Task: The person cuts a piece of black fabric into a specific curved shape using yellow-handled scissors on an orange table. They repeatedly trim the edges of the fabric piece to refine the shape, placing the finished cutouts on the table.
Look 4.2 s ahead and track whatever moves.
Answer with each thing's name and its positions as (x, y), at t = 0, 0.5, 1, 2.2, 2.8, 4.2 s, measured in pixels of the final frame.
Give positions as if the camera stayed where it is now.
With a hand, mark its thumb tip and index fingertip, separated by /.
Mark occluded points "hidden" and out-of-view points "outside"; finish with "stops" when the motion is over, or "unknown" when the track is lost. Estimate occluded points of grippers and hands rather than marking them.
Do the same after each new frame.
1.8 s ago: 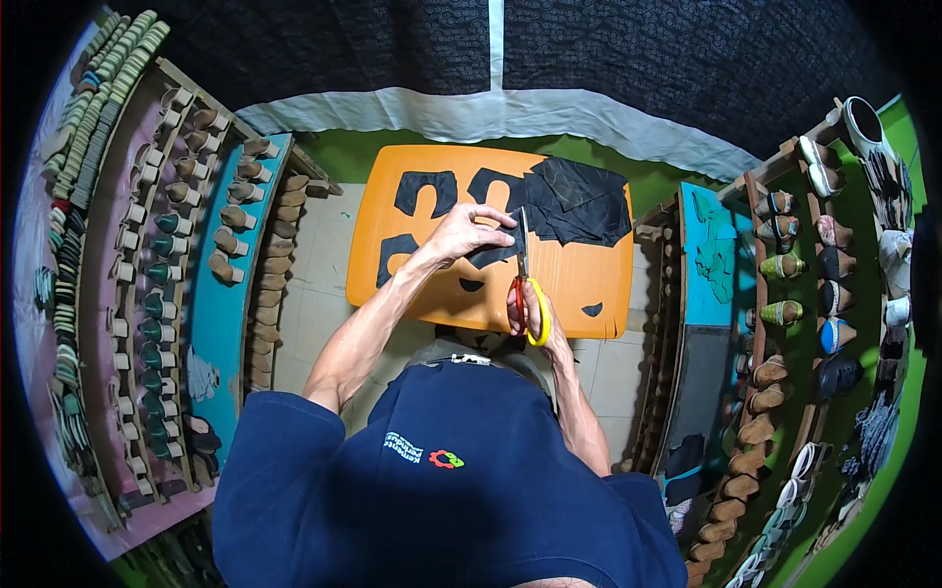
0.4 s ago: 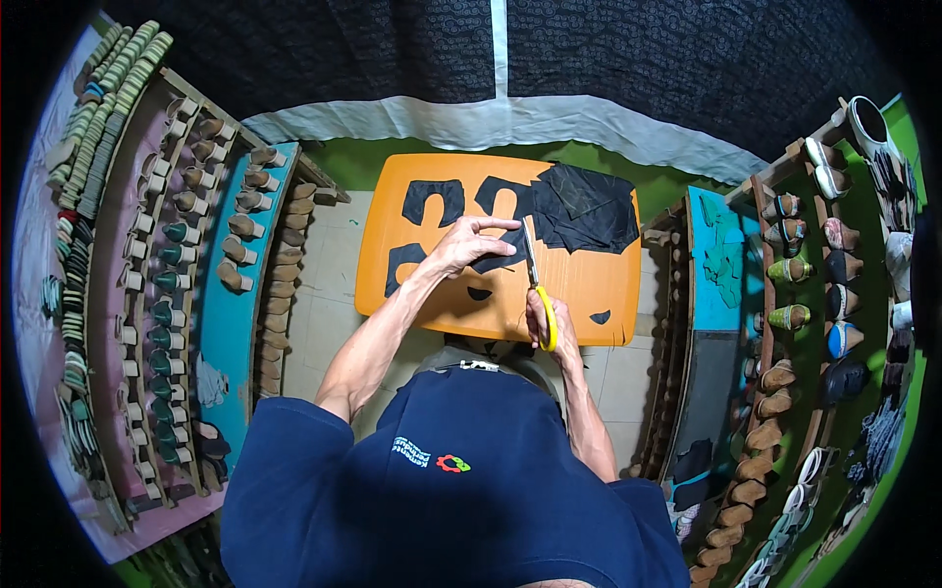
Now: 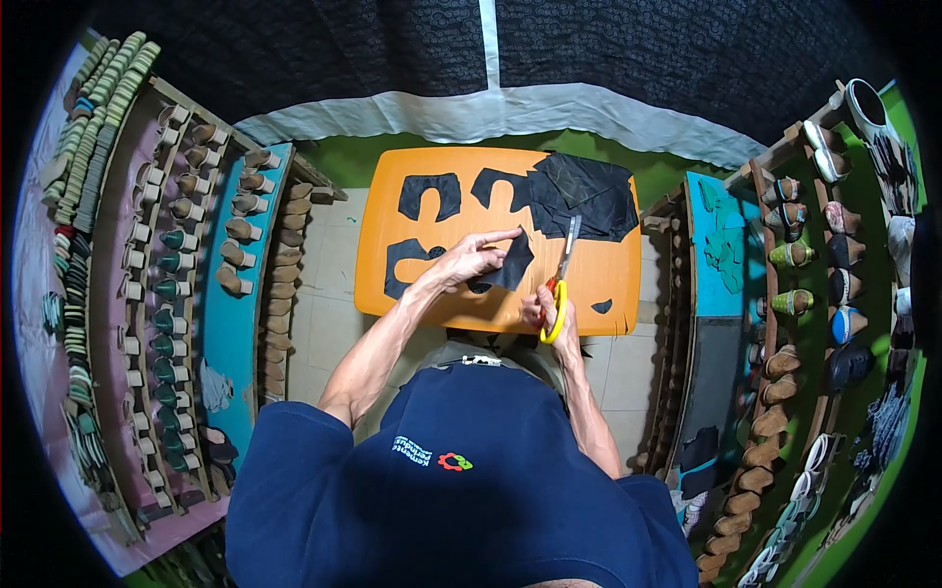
yellow-handled scissors: (561, 279) (563, 268) (556, 268) (563, 243) (534, 265) (539, 272)
black U-shaped fabric piece: (509, 263) (509, 303) (499, 281) (489, 252) (513, 217) (525, 220)
left hand: (500, 268)/(520, 238) (513, 309)/(504, 272) (483, 264)/(477, 259) (486, 240)/(493, 225) (516, 221)/(517, 196) (528, 232)/(528, 203)
right hand: (538, 283)/(538, 299) (531, 289)/(546, 286) (519, 294)/(537, 286) (545, 254)/(554, 267) (526, 274)/(516, 288) (544, 278)/(523, 298)

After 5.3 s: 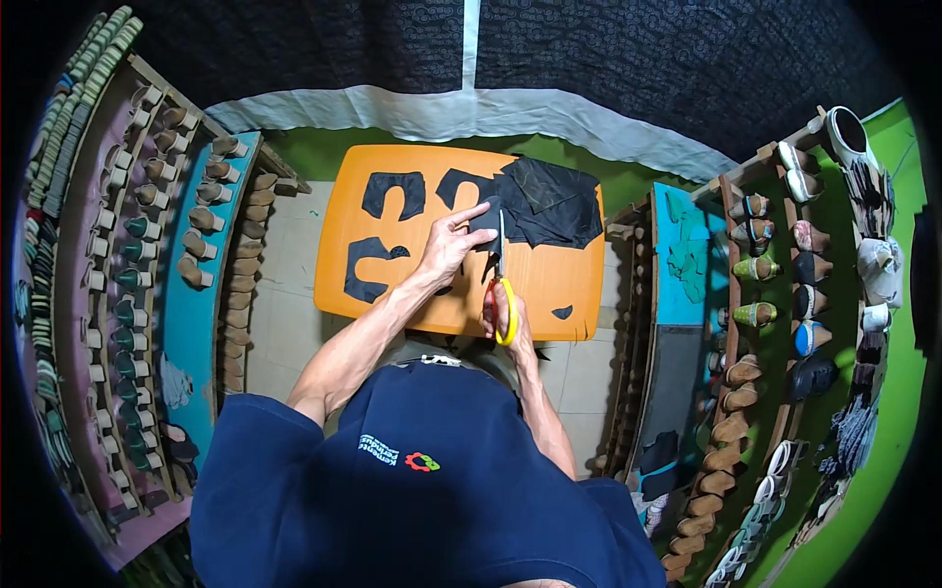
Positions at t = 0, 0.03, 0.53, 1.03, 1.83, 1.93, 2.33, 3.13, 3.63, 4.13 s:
yellow-handled scissors: (502, 276) (504, 275) (503, 274) (545, 272) (528, 257) (520, 240) (513, 177) (518, 149) (519, 147) (482, 115)
black U-shaped fabric piece: (487, 225) (489, 223) (488, 228) (481, 238) (467, 270) (465, 253) (469, 189) (483, 173) (482, 171) (443, 142)
left hand: (496, 236)/(492, 205) (496, 236)/(492, 205) (496, 237)/(490, 206) (477, 259)/(482, 201) (454, 259)/(454, 259) (452, 237)/(450, 235) (455, 171)/(450, 169) (485, 205)/(484, 200) (483, 204)/(480, 203) (472, 273)/(471, 273)
right hand: (500, 281)/(490, 306) (499, 280)/(490, 306) (492, 281)/(491, 307) (513, 275)/(521, 286) (505, 276)/(518, 275) (502, 261)/(515, 258) (502, 197)/(512, 194) (505, 165)/(508, 166) (507, 163)/(510, 163) (467, 135)/(473, 133)

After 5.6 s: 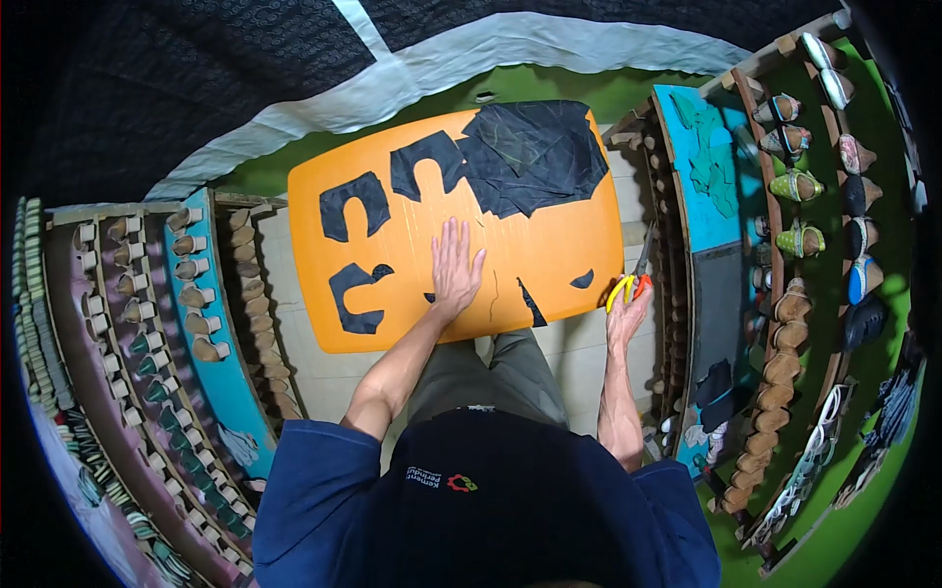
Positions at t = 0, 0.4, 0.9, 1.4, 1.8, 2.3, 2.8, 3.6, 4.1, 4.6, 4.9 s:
yellow-handled scissors: (637, 275) (664, 299) (650, 297) (670, 318) (588, 287) (515, 319) (453, 329) (411, 299) (380, 349) (384, 352) (385, 354)
black U-shaped fabric piece: (341, 294) (341, 294) (341, 294) (341, 294) (341, 294) (341, 294) (344, 292) (362, 325) (328, 299) (344, 303) (349, 303)
half-moon black fabric scrap: (583, 279) (599, 293) hidden hidden hidden hidden hidden hidden hidden hidden hidden
left hand: (482, 254)/(465, 224) (590, 317)/(596, 288) (457, 291)/(423, 276) (612, 352)/(620, 334) (435, 269)/(397, 255) (458, 362)/(468, 354) (377, 317)/(375, 308) (364, 327)/(368, 309) (334, 309)/(340, 270) (350, 314)/(358, 278) (355, 313)/(362, 276)
right hand: (622, 280)/(640, 277) (648, 302)/(664, 299) (636, 301)/(652, 295) (654, 319)/(670, 316) (576, 300)/(591, 290) (504, 334)/(513, 323) (448, 349)/(458, 335) (384, 320)/(405, 313) (370, 365)/(386, 365) (375, 363)/(390, 374) (375, 366)/(396, 376)

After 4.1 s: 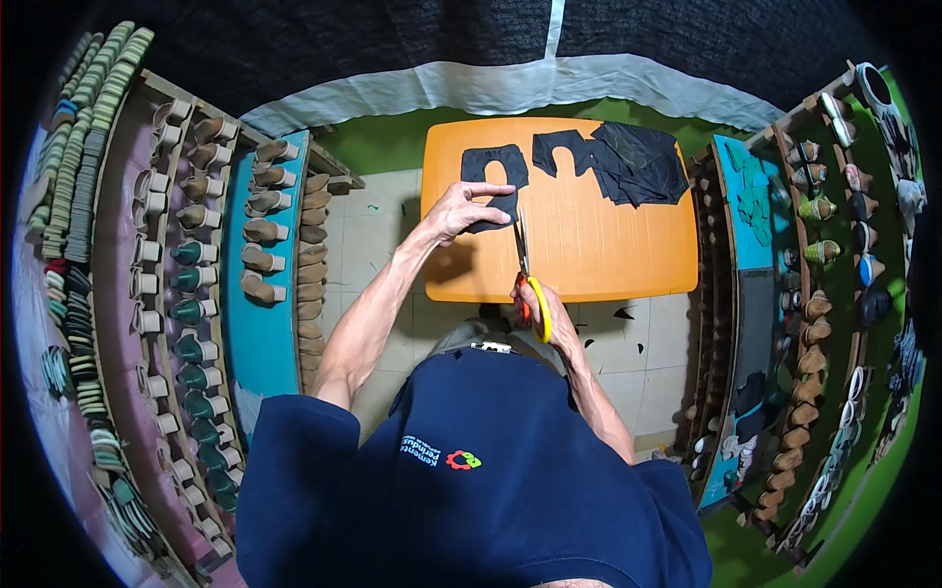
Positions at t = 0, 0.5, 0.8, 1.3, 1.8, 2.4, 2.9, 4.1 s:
yellow-handled scissors: (527, 275) (532, 277) (537, 277) (547, 285) (576, 297) (600, 301) (604, 303) (611, 302)
black U-shaped fabric piece: (497, 213) (506, 224) (509, 225) (529, 229) (576, 249) (602, 258) (600, 263) (603, 268)
left hand: (505, 220)/(513, 192) (513, 233)/(522, 207) (516, 234)/(524, 207) (535, 235)/(539, 213) (577, 255)/(579, 241) (603, 265)/(607, 251) (600, 270)/(601, 256) (602, 274)/(609, 259)
right hand: (520, 285)/(519, 299) (526, 283)/(526, 306) (529, 284)/(534, 306) (541, 288)/(537, 312) (582, 299)/(556, 316) (605, 303)/(584, 324) (605, 305)/(586, 327) (608, 303)/(597, 328)

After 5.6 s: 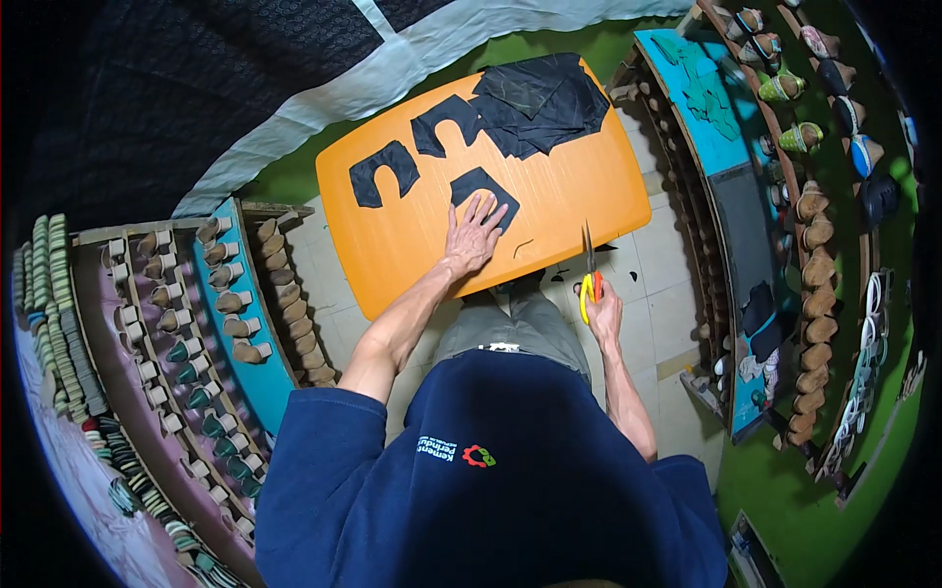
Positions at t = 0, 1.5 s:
yellow-handled scissors: (590, 272) (562, 242)
black U-shaped fabric piece: (484, 190) (525, 176)
left hand: (499, 230)/(504, 208) (549, 200)/(539, 171)
right hand: (579, 286)/(594, 285) (550, 251)/(554, 266)

